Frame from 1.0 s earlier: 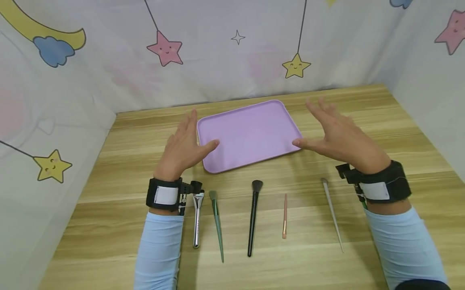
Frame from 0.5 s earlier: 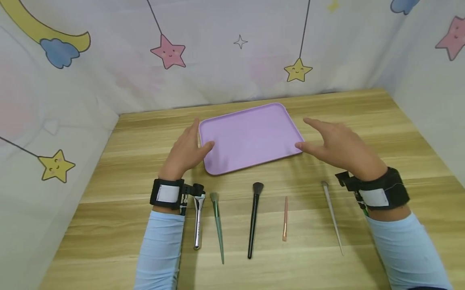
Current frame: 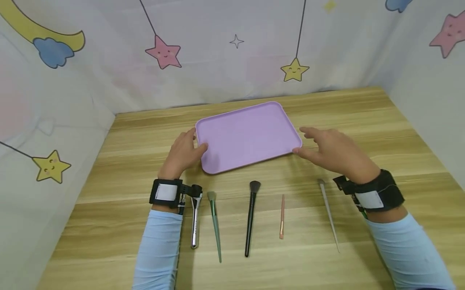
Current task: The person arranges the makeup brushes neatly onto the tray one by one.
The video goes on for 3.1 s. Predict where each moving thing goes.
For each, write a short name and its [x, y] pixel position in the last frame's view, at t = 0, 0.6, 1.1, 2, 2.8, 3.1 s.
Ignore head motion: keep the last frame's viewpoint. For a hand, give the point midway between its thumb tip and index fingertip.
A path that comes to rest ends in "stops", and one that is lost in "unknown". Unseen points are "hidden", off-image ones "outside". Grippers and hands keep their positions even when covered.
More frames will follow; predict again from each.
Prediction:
left hand: [198, 136] [200, 148] [200, 155] [200, 147] [203, 145] [203, 145]
right hand: [293, 140] [297, 147] [297, 154] [299, 159] [311, 171] [314, 181]

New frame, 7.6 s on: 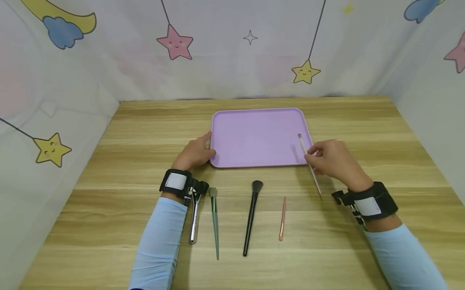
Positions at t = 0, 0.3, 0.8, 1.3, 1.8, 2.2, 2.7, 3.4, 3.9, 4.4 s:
slim white makeup brush: [310, 166] [311, 161] [307, 155] [306, 152] [304, 146] [303, 143] [302, 143] stops
right hand: [300, 158] [302, 153] [298, 147] [298, 144] [296, 139] [296, 137] [296, 138] [299, 140] [291, 141] [288, 143]

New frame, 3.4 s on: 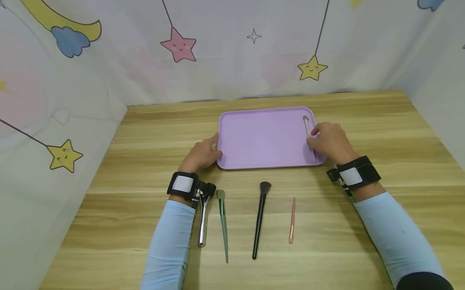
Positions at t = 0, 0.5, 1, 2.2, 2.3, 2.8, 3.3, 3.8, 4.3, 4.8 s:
small rose-pink makeup brush: [293, 221] [293, 221] [293, 221] [293, 221] [293, 221] [293, 221] [293, 221] [293, 221] [291, 219] [282, 215]
right hand: [306, 139] [298, 141] [294, 143] [296, 158] [295, 159] [291, 165] [286, 177] [285, 189] [286, 205] [281, 213]

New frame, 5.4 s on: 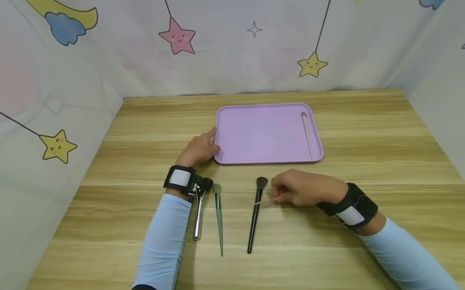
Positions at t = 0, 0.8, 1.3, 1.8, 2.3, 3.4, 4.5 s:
small rose-pink makeup brush: [275, 199] [275, 175] [280, 159] [285, 152] [291, 146] [296, 146] [296, 144]
right hand: [273, 199] [272, 177] [278, 163] [282, 156] [286, 149] [293, 146] [285, 146]

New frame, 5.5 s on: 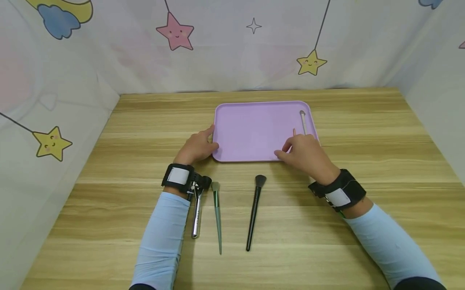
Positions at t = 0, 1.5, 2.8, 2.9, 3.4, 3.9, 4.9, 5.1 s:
large black makeup brush: [254, 213] [254, 213] [254, 213] [254, 213] [253, 212] [256, 212] [261, 193] [260, 190]
right hand: [276, 154] [264, 175] [258, 196] [258, 197] [256, 204] [254, 208] [253, 192] [252, 189]

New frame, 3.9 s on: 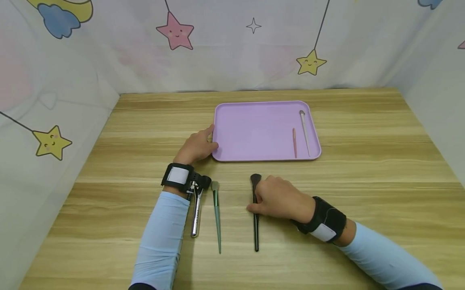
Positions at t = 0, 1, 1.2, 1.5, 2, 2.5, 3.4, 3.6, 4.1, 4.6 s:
large black makeup brush: [256, 212] [260, 193] [260, 190] [259, 186] [263, 178] [267, 169] [272, 160] [274, 158] [277, 154] [280, 147]
right hand: [253, 207] [253, 191] [252, 188] [252, 184] [255, 175] [258, 165] [264, 157] [266, 155] [269, 152] [271, 145]

